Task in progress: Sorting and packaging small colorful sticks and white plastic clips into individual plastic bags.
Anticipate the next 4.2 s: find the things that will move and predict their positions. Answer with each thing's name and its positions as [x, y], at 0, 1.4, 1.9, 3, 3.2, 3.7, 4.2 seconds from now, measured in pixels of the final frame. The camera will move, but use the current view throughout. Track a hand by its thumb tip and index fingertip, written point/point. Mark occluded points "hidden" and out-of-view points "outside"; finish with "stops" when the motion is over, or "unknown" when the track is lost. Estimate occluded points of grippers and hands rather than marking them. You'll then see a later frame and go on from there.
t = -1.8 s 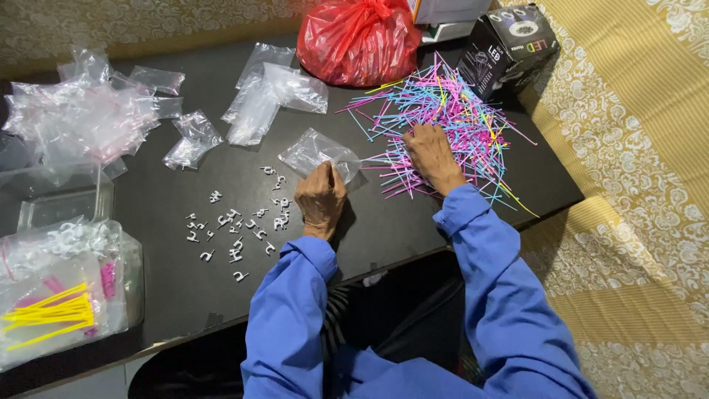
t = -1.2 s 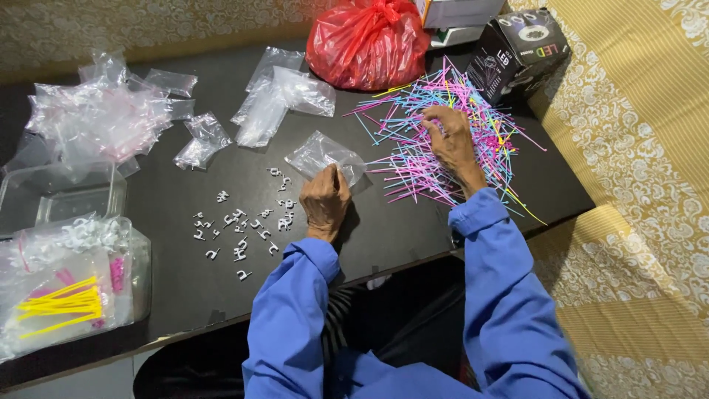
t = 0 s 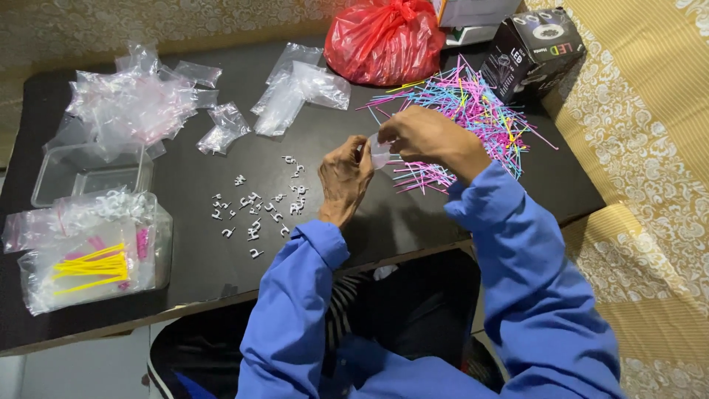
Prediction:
thin pink plastic sticks: hidden [440, 158] [430, 146] [407, 148] [391, 144] hidden hidden
left hand: [367, 143]/[367, 145] [354, 144]/[356, 143] [355, 147]/[358, 147] [358, 145]/[360, 145] [359, 145]/[361, 146] [355, 143]/[358, 143] [350, 146]/[352, 145]
right hand: [397, 150]/[387, 147] [440, 156]/[435, 151] [434, 145]/[425, 135] [424, 138]/[443, 112] [406, 135]/[437, 106] [390, 144]/[386, 141] [433, 177]/[435, 172]

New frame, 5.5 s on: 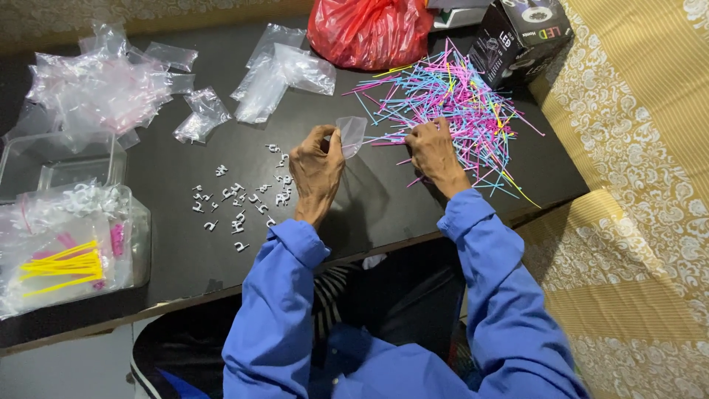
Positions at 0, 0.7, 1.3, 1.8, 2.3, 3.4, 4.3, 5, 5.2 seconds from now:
small clear plastic bag: [351, 136] [354, 135] [354, 135] [354, 134] [352, 135] [357, 136] [365, 133] [368, 131] [361, 124]
thin pink plastic sticks: hidden [420, 133] [420, 134] [399, 153] [400, 145] [417, 139] [372, 123] [364, 139] [356, 141]
left hand: [336, 133]/[339, 134] [338, 131]/[340, 131] [339, 132]/[341, 132] [338, 132]/[341, 132] [337, 131]/[339, 131] [343, 132]/[346, 132] [351, 129]/[353, 129] [355, 125]/[359, 126] [348, 123]/[351, 121]
right hand: [413, 148]/[408, 143] [424, 128]/[419, 124] [422, 132]/[417, 126] [413, 160]/[403, 152] [404, 146]/[404, 141] [419, 141]/[417, 134] [394, 119]/[386, 112] [372, 125]/[366, 117] [399, 105]/[396, 104]

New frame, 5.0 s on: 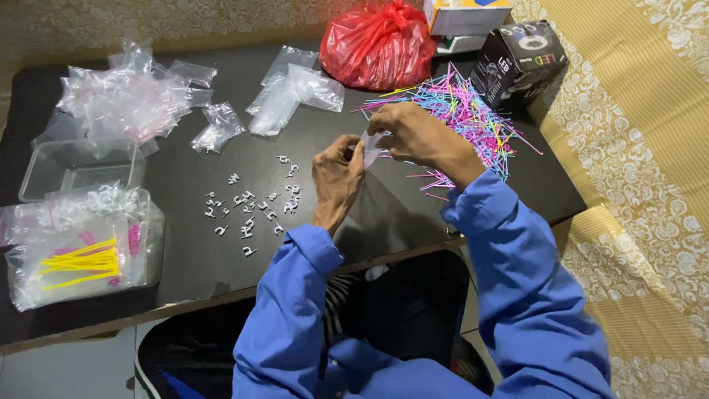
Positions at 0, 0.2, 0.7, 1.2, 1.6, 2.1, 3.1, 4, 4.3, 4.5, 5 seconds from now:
thin pink plastic sticks: hidden hidden hidden hidden hidden hidden [420, 148] [399, 150] [411, 146] [411, 145] [412, 151]
right hand: [377, 143]/[371, 136] [402, 126]/[399, 124] [428, 176]/[422, 177] [423, 155]/[420, 153] [434, 141]/[433, 130] [435, 164]/[435, 162] [435, 152]/[421, 141] [414, 157]/[410, 161] [420, 151]/[414, 146] [418, 145]/[412, 143] [423, 161]/[417, 162]

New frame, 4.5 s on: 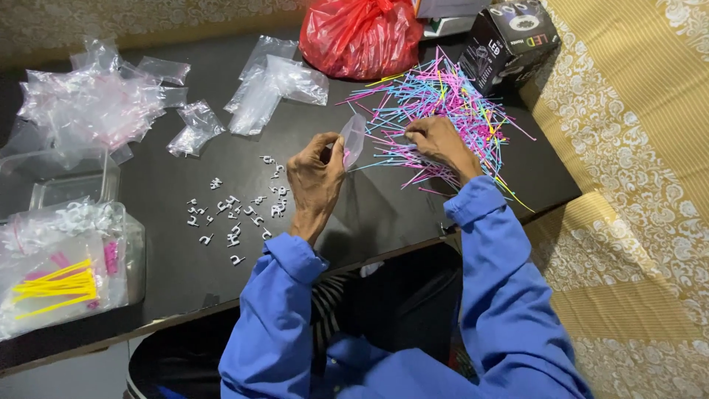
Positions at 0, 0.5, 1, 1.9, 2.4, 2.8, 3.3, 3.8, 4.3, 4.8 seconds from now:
small clear plastic bag: [352, 141] [354, 142] [347, 139] [341, 142] [363, 141] [370, 143] [369, 144] [371, 146] [377, 136] [383, 130]
thin pink plastic sticks: [403, 136] [404, 141] [373, 136] [381, 122] [392, 111] [373, 134] hidden hidden hidden hidden
left hand: [339, 140]/[344, 141] [341, 141]/[347, 142] [333, 139]/[339, 140] [328, 143]/[331, 141] [350, 140]/[354, 139] [357, 138]/[361, 138] [359, 142]/[363, 142] [359, 143]/[363, 145] [367, 134]/[370, 136] [370, 127]/[374, 129]
right hand: [411, 136]/[405, 134] [416, 152]/[410, 152] [389, 136]/[385, 140] [390, 135]/[388, 131] [380, 122]/[384, 116] [373, 138]/[375, 139] [445, 148]/[439, 143] [438, 148]/[429, 139] [440, 143]/[433, 141] [442, 139]/[435, 136]

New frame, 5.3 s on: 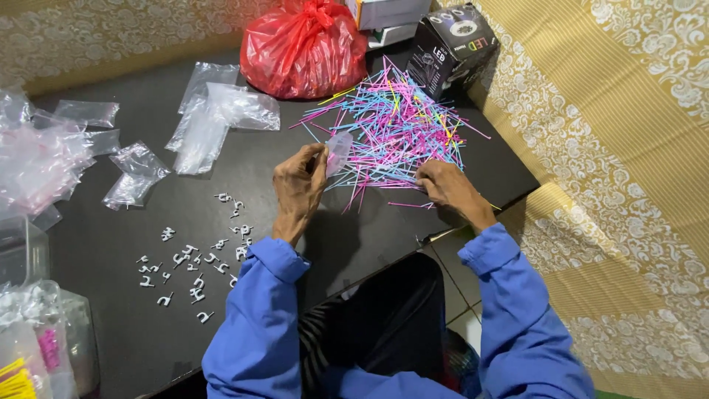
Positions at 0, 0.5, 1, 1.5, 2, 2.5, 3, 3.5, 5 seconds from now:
small clear plastic bag: [338, 153] [335, 154] [335, 154] [334, 155] [333, 154] [334, 154] [334, 154] [335, 157] [346, 179]
thin pink plastic sticks: hidden hidden [395, 181] [387, 173] [371, 178] [377, 174] [368, 184] [372, 175] [361, 164]
left hand: [323, 150]/[327, 151] [322, 153]/[325, 154] [322, 154]/[324, 154] [321, 153]/[325, 154] [320, 154]/[323, 154] [323, 153]/[325, 154] [323, 153]/[324, 153] [322, 154]/[325, 153] [335, 175]/[338, 175]
right hand: [418, 182]/[417, 177] [417, 186]/[417, 180] [404, 187]/[394, 176] [407, 179]/[390, 169] [386, 172]/[378, 176] [389, 151]/[391, 148] [373, 171]/[381, 184] [379, 162]/[381, 160] [384, 153]/[379, 148]

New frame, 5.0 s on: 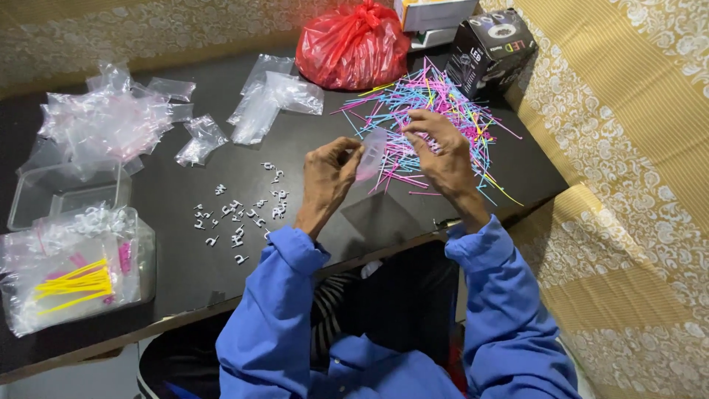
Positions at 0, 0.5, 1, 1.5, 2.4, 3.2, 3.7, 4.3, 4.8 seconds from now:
small clear plastic bag: [371, 154] [363, 158] [363, 159] [357, 159] [357, 160] [359, 162] [349, 161] [355, 157] [372, 160]
thin pink plastic sticks: hidden hidden hidden hidden [400, 175] [398, 179] [405, 161] [397, 137] [372, 153]
left hand: [362, 149]/[365, 150] [354, 154]/[356, 154] [353, 155]/[357, 155] [348, 154]/[352, 155] [348, 156]/[350, 156] [349, 157]/[351, 157] [341, 153]/[344, 153] [347, 147]/[350, 148] [364, 153]/[366, 151]
right hand: [407, 134]/[403, 128] [424, 173]/[423, 166] [427, 175]/[425, 166] [427, 151]/[430, 145] [407, 171]/[407, 165] [416, 184]/[411, 179] [426, 172]/[422, 156] [417, 133]/[411, 129] [379, 147]/[376, 143]

